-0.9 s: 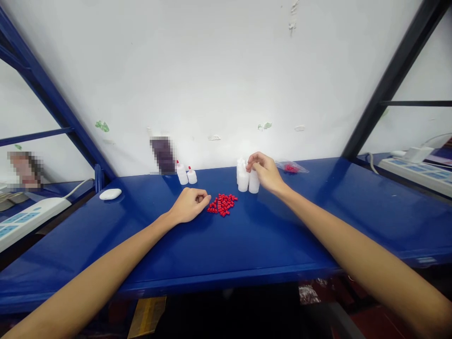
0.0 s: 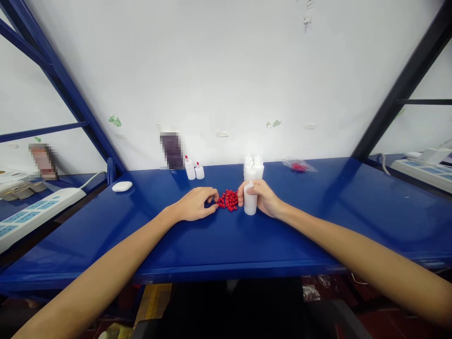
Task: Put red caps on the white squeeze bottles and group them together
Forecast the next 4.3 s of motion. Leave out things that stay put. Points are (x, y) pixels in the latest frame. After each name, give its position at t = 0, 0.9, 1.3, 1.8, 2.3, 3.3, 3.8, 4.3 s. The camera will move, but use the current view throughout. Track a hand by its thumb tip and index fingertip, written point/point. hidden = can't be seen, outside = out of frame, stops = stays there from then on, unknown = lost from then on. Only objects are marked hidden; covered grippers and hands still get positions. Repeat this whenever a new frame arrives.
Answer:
white squeeze bottle: (250, 200) (248, 200) (251, 197) (245, 192) (255, 191) (259, 191) (254, 188) (254, 186)
white nozzle top: hidden (243, 192) (247, 187) (239, 173) (250, 175) (252, 177) (244, 168) (192, 155)
left hand: (217, 206)/(217, 204) (238, 191)/(236, 187) (241, 185)/(240, 178) (236, 176)/(233, 173) (246, 184)/(242, 180) (256, 185)/(252, 183) (239, 168)/(236, 169) (200, 153)/(197, 155)
right hand: (246, 192)/(241, 196) (236, 196)/(236, 199) (237, 191)/(239, 196) (232, 182)/(237, 189) (240, 174)/(246, 194) (247, 175)/(257, 198) (246, 173)/(251, 194) (237, 195)/(251, 189)

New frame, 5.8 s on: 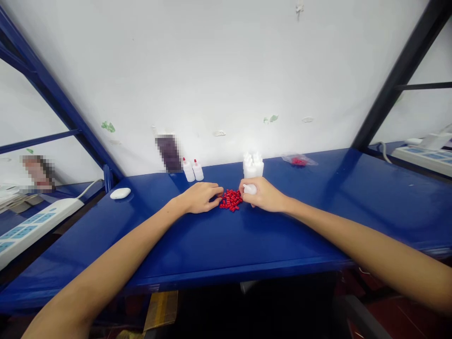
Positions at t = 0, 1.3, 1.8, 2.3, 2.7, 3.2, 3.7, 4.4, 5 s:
white squeeze bottle: (250, 192) (248, 194) (251, 200) (251, 200) (249, 193) (251, 195) (246, 208) hidden hidden
white nozzle top: (249, 189) (247, 192) (227, 175) (211, 161) (200, 151) (194, 161) (196, 165) stops
left hand: (221, 200)/(218, 201) (240, 184)/(245, 187) (247, 196)/(250, 194) (249, 196)/(252, 195) (202, 148)/(201, 148) (196, 156)/(195, 155) (214, 179)/(213, 184) (226, 195)/(228, 193) (233, 202)/(238, 201)
right hand: (244, 197)/(243, 198) (240, 202)/(238, 204) (238, 187)/(249, 205) (239, 189)/(252, 204) (233, 197)/(243, 205) (236, 198)/(246, 205) (235, 204)/(238, 216) (232, 203)/(241, 197) (231, 202)/(244, 199)

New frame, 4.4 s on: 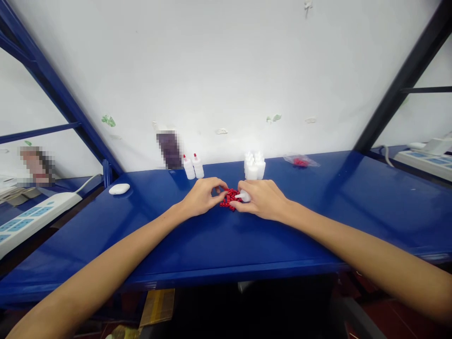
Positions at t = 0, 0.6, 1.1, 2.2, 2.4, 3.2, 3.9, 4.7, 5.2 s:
white nozzle top: (244, 197) (244, 198) (231, 198) (190, 185) stops
left hand: (226, 194)/(229, 192) (233, 201)/(238, 200) (230, 200)/(230, 201) (225, 207)/(221, 205) (227, 200)/(226, 198) (236, 208)/(240, 204) (236, 207)/(239, 204) (238, 207)/(245, 203) (202, 173)/(200, 180)
right hand: (232, 203)/(242, 196) (231, 201)/(245, 199) (232, 199)/(236, 197) (237, 195)/(242, 203) (234, 196)/(244, 208) (232, 205)/(244, 216) (232, 204)/(241, 214) (237, 204)/(237, 205) (234, 194)/(229, 186)

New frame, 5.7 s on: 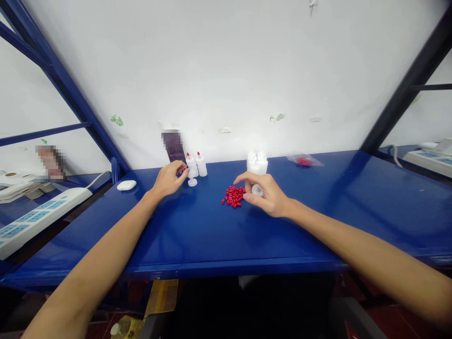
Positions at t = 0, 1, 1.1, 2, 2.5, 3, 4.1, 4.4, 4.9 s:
white squeeze bottle: (257, 190) (254, 194) (248, 192) (239, 194) (204, 169) (193, 179) (190, 176) stops
white squeeze bottle: hidden hidden hidden (252, 166) (252, 166) (252, 166) (253, 171) (254, 172) (254, 181)
left hand: (189, 171)/(186, 173) (225, 191)/(222, 197) (224, 179)/(225, 185) (235, 183)/(236, 192) (203, 165)/(202, 168) (192, 170)/(190, 173) (222, 196)/(226, 195) (223, 199)/(227, 196) (227, 200)/(229, 200)
right hand: (243, 196)/(235, 186) (242, 177)/(237, 185) (240, 172)/(231, 176) (232, 177)/(225, 166) (234, 175)/(231, 167) (262, 159)/(257, 155) (257, 159)/(255, 151) (255, 162)/(254, 154) (251, 169)/(248, 173)

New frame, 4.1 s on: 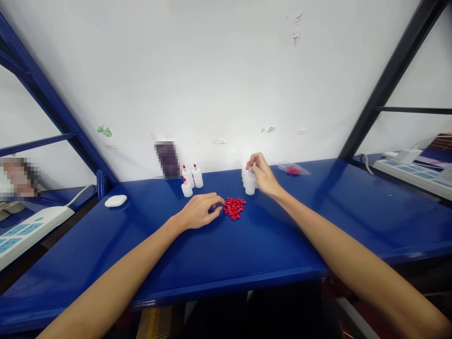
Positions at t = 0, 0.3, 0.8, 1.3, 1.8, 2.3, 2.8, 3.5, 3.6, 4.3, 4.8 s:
white squeeze bottle: (250, 183) (251, 184) (252, 193) (254, 193) (254, 194) (241, 195) (237, 199) (234, 201) (234, 202) (239, 195) (244, 189)
white nozzle top: hidden hidden hidden hidden hidden (238, 194) (234, 198) (231, 200) (231, 201) (189, 182) (186, 182)
left hand: (220, 209)/(225, 207) (221, 212)/(225, 208) (226, 213)/(227, 212) (221, 200)/(223, 197) (220, 198)/(220, 197) (224, 194)/(223, 191) (227, 197)/(226, 194) (225, 197)/(223, 193) (226, 200)/(225, 196) (194, 172)/(190, 174) (186, 177)/(184, 175)
right hand: (253, 171)/(251, 163) (252, 174)/(250, 166) (248, 181)/(245, 185) (252, 179)/(248, 188) (247, 184)/(245, 189) (231, 198)/(231, 195) (225, 203)/(231, 201) (228, 205)/(216, 194) (226, 209)/(215, 195) (229, 199)/(221, 180) (230, 195)/(236, 191)

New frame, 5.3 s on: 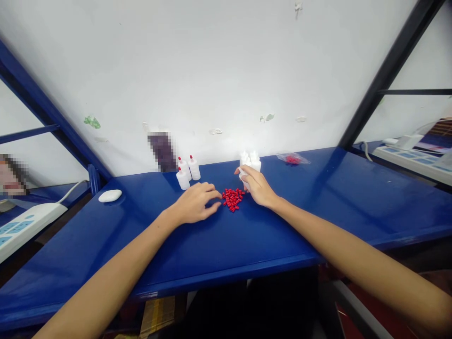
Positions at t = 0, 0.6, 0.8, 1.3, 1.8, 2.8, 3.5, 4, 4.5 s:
white squeeze bottle: (245, 177) (246, 175) (248, 178) (241, 184) (232, 191) (236, 191) (242, 175) (246, 181) (248, 184)
white nozzle top: hidden hidden hidden (238, 183) (228, 190) (216, 181) (183, 169) stops
left hand: (218, 204)/(220, 201) (225, 205)/(227, 203) (225, 205)/(226, 204) (221, 189)/(221, 184) (223, 187)/(221, 186) (210, 177)/(208, 178) (178, 168)/(179, 167) (180, 166)/(182, 163) (180, 168)/(182, 165)
right hand: (243, 177)/(236, 176) (243, 177)/(238, 176) (244, 174)/(241, 178) (237, 187)/(227, 177) (226, 197)/(212, 178) (224, 195)/(218, 171) (242, 182)/(234, 173) (245, 176)/(242, 181) (243, 175)/(240, 177)

